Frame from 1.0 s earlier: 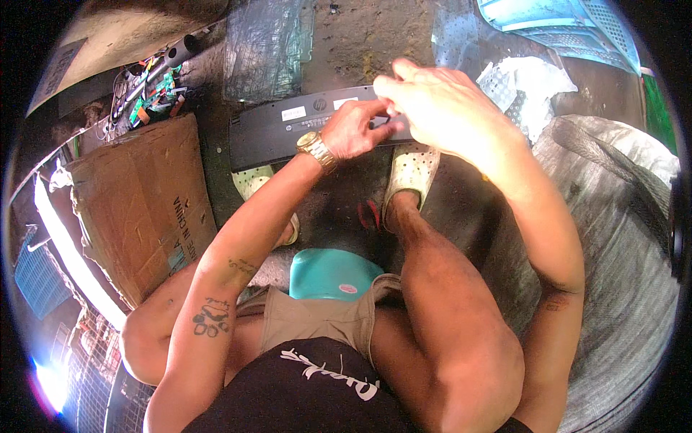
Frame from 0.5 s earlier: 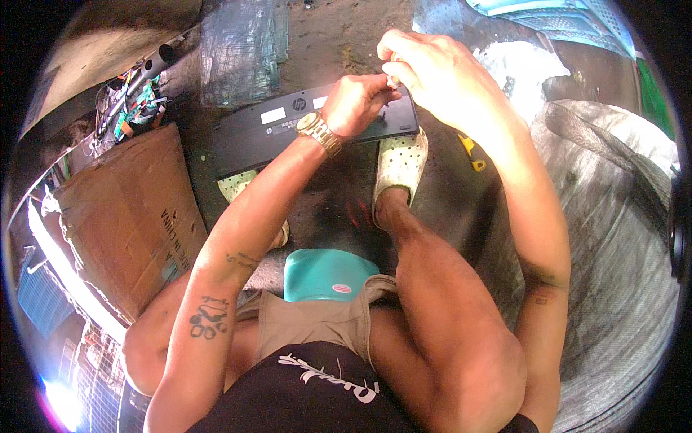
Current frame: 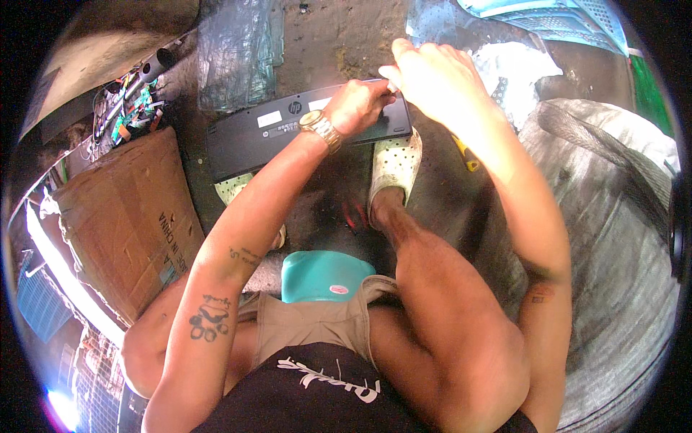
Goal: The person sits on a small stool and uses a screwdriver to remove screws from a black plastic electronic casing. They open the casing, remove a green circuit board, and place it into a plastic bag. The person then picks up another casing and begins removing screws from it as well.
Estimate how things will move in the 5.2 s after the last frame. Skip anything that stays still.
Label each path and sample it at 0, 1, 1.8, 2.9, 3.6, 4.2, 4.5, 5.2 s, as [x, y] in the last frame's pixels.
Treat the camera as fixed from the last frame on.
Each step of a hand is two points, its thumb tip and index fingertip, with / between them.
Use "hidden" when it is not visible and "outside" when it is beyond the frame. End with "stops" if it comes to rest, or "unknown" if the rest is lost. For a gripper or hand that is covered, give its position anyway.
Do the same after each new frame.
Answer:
black plastic keyboard: [308, 127] [308, 127] [305, 122] [269, 143] stops
screwdriver: [394, 80] [408, 50] [402, 142] [280, 123] [272, 107] [267, 108] [244, 99] [220, 148]
left hand: [389, 101]/[390, 95] [380, 71]/[361, 42] [288, 113]/[284, 96] [300, 134]/[301, 126] [310, 126]/[301, 118] [310, 123]/[301, 118] [273, 119]/[266, 112] [249, 145]/[246, 145]
right hand: [392, 74]/[398, 64] [428, 61]/[418, 30] [421, 163]/[424, 147] [292, 120]/[287, 109] [274, 122]/[275, 104] [280, 116]/[268, 102] [244, 111]/[245, 95] [226, 139]/[228, 134]

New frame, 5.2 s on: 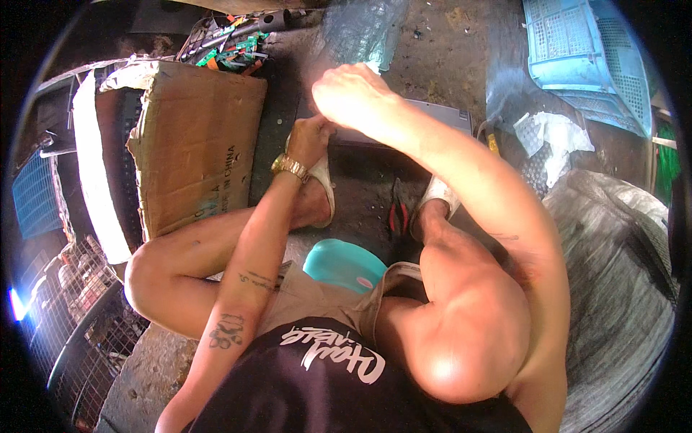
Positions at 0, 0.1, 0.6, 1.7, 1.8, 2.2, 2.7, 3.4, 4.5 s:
black plastic keyboard: [381, 123] [381, 123] [381, 123] [381, 123] [381, 123] [381, 123] [381, 123] [381, 123] [438, 88]
screwdriver: [325, 109] [320, 106] [321, 98] [287, 91] [286, 90] [289, 91] [282, 87] [294, 87] [472, 229]
left hand: [334, 125]/[330, 125] [336, 126]/[333, 125] [346, 120]/[341, 114] [302, 107]/[301, 102] [304, 109]/[302, 103] [309, 108]/[307, 103] [310, 106]/[302, 101] [312, 103]/[304, 103] [365, 106]/[368, 91]
right hand: [335, 104]/[337, 101] [337, 112]/[333, 107] [329, 108]/[327, 91] [299, 98]/[302, 91] [299, 98]/[302, 92] [305, 97]/[293, 90] [284, 93]/[282, 82] [305, 89]/[295, 83] [462, 237]/[476, 232]

